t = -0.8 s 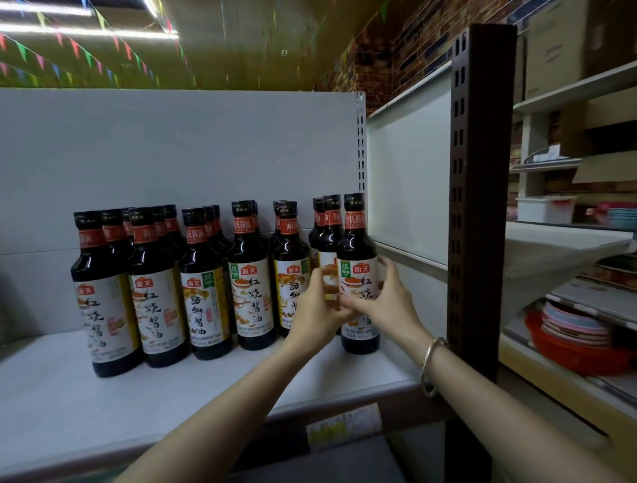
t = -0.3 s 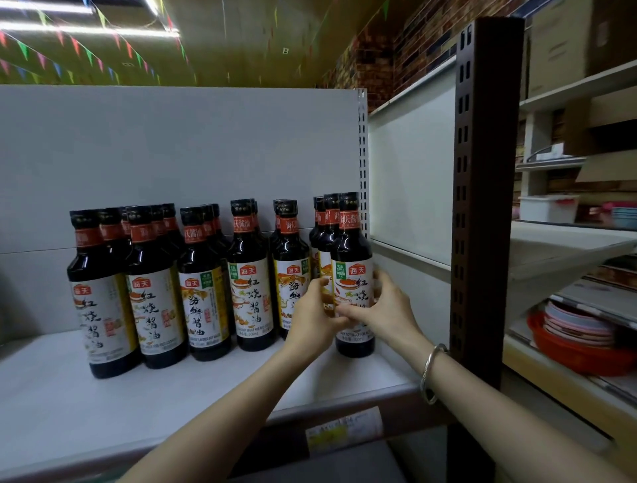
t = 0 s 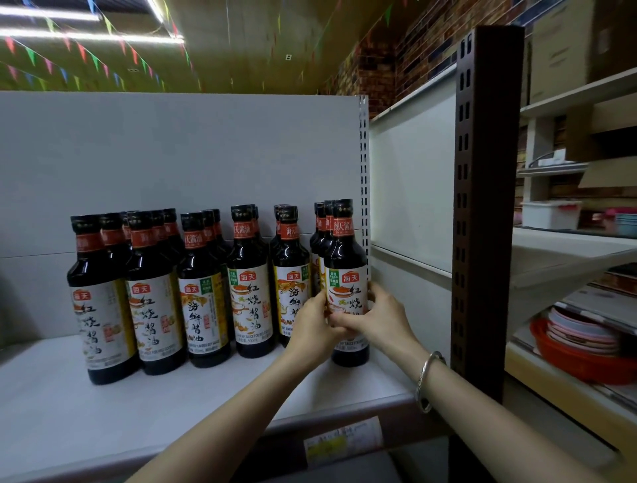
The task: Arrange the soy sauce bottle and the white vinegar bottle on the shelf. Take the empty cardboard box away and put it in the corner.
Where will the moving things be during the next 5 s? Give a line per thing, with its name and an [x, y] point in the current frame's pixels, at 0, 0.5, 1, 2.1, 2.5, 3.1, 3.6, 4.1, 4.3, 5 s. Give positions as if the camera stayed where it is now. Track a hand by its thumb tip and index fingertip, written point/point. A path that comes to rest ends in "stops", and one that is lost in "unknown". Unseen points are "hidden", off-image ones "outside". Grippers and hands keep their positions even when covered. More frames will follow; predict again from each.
left hand: [360, 329]/[347, 294] [357, 328]/[345, 290] [357, 338]/[345, 293] [359, 336]/[354, 296] [356, 329]/[351, 296] [355, 322]/[339, 295] [282, 293]/[282, 280] outside unknown
right hand: [328, 316]/[348, 285] [326, 316]/[341, 290] [326, 322]/[326, 295] [329, 323]/[328, 293] [327, 315]/[339, 282] [330, 302]/[353, 263] [307, 275]/[302, 270] outside unknown

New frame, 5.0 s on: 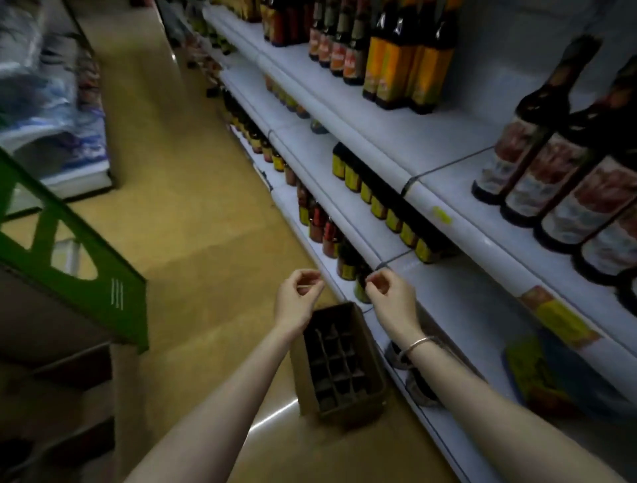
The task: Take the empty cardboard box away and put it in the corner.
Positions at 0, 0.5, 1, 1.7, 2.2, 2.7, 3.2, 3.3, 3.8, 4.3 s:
empty cardboard box with grid dividers: [338, 362] [338, 362] [336, 359] [260, 362] outside outside outside outside outside outside
left hand: [322, 280]/[322, 276] [318, 363]/[309, 351] [319, 382]/[309, 369] [247, 410]/[229, 392] outside outside outside outside outside outside
right hand: [367, 281]/[367, 284] [367, 351]/[369, 343] [375, 373]/[372, 360] [322, 355]/[314, 339] [176, 390]/[147, 381] outside outside outside outside outside

